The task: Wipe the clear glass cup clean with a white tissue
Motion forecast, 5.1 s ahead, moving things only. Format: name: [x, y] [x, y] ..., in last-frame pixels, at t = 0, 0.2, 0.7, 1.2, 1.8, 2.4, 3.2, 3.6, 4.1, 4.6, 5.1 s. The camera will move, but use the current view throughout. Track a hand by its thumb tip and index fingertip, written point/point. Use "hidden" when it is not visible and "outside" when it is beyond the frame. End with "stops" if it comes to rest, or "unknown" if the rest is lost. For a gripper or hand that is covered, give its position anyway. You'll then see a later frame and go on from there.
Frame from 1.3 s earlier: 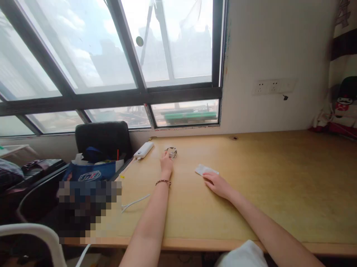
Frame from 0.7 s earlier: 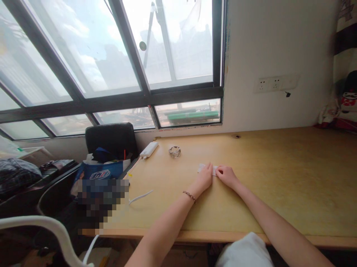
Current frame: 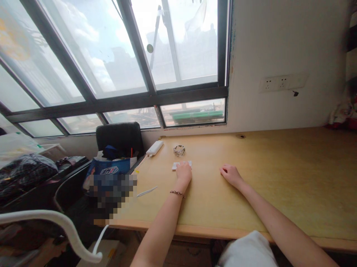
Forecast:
white tissue: [186, 165] [179, 165] [174, 164] stops

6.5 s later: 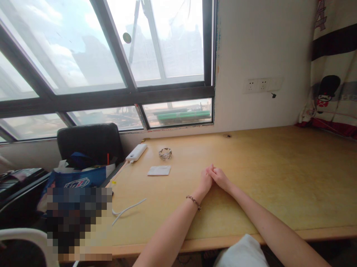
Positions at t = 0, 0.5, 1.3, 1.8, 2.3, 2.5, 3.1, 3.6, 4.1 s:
white tissue: [160, 171] [160, 171] [199, 165] [207, 166] [205, 167] [208, 164] [206, 168] [211, 167] [210, 171]
left hand: [213, 165]/[215, 175] [195, 161]/[194, 160] [203, 169]/[201, 164] [201, 160]/[206, 162] [196, 157]/[204, 157] [202, 161]/[204, 158] [199, 161]/[200, 160] [182, 158]/[183, 158] [172, 159]/[170, 157]
right hand: [207, 169]/[210, 180] [212, 165]/[213, 176] [218, 160]/[216, 171] [216, 162]/[218, 162] [217, 162]/[216, 163] [219, 161]/[218, 162] [214, 166]/[214, 167] [218, 164]/[216, 165] [216, 165]/[214, 168]

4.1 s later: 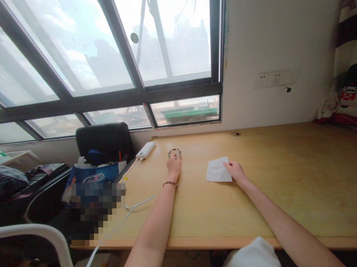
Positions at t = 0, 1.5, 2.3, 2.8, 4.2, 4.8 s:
clear glass cup: [175, 154] [212, 159] [219, 162] [219, 167] [218, 169] [222, 162]
white tissue: [219, 170] [221, 159] [225, 163] [226, 163] [226, 166] [226, 169]
left hand: [180, 157]/[178, 155] [215, 163]/[210, 163] [223, 171]/[216, 166] [218, 166]/[215, 169] [211, 160]/[218, 166] [223, 168]/[221, 163]
right hand: [225, 164]/[223, 166] [230, 157]/[225, 156] [222, 166]/[220, 164] [223, 163]/[223, 167] [224, 160]/[225, 170] [221, 166]/[219, 169]

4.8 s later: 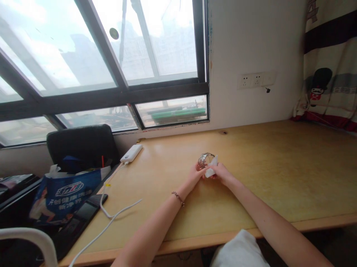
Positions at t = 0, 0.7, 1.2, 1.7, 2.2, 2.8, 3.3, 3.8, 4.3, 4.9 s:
clear glass cup: [206, 162] [205, 169] [205, 162] [203, 166] [206, 162] [205, 172] [205, 169] [197, 159] [202, 165] [205, 163]
white tissue: [212, 168] [211, 169] [210, 171] [210, 168] [210, 169] [212, 170] [213, 169] [214, 165] [210, 161] [205, 156]
left hand: [209, 168]/[208, 163] [200, 162]/[203, 170] [203, 163]/[208, 163] [194, 160]/[205, 170] [208, 167]/[210, 168] [201, 163]/[208, 176] [202, 163]/[209, 173] [193, 160]/[202, 158] [197, 163]/[209, 163] [205, 165]/[207, 160]
right hand: [208, 165]/[207, 168] [207, 168]/[208, 171] [208, 164]/[206, 170] [208, 166]/[210, 168] [211, 162]/[211, 172] [208, 166]/[213, 170] [211, 164]/[209, 165] [213, 157]/[212, 158] unknown

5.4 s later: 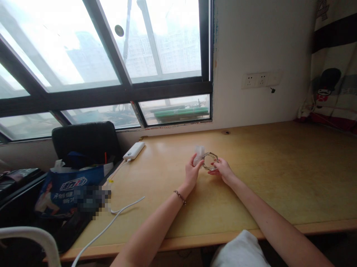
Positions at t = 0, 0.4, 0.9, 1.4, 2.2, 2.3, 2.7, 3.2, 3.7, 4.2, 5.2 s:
clear glass cup: [210, 162] [211, 160] [210, 161] [211, 162] [210, 158] [211, 157] [208, 158] [211, 161] [216, 162] [210, 163] [218, 157]
white tissue: [199, 155] [198, 157] [208, 161] [209, 162] [205, 159] [205, 158] [207, 156] [204, 159] [213, 156] [208, 160] [205, 158]
left hand: [203, 161]/[197, 153] [199, 160]/[201, 159] [209, 173]/[215, 166] [212, 172]/[212, 164] [207, 168]/[209, 163] [207, 168]/[209, 160] [209, 165]/[209, 159] [211, 170]/[207, 159] [217, 177]/[216, 161] [198, 158]/[208, 160] [221, 178]/[211, 160]
right hand: [213, 164]/[214, 160] [212, 162]/[215, 160] [210, 163]/[216, 158] [211, 160]/[216, 159] [214, 158]/[214, 158] [216, 157]/[215, 157] [215, 157]/[211, 155] [216, 156]/[219, 156] [215, 160]/[218, 159] [218, 157]/[220, 157] [224, 157]/[227, 156]

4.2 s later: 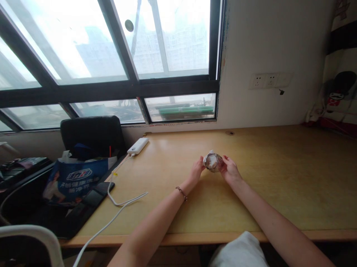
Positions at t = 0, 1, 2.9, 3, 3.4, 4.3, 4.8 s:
clear glass cup: [213, 162] [222, 157] [220, 163] [220, 164] [220, 164] [217, 167] [221, 162]
left hand: [202, 157]/[212, 159] [224, 178]/[215, 159] [212, 164]/[217, 164] [212, 163]/[216, 161] [212, 164]/[214, 164] [210, 161]/[214, 160] [213, 167]/[212, 160]
right hand: [222, 157]/[224, 157] [228, 157]/[230, 156] [228, 160]/[231, 161] [228, 160]/[231, 161] [227, 161]/[229, 161] [223, 162]/[225, 161] [228, 161]/[229, 160]

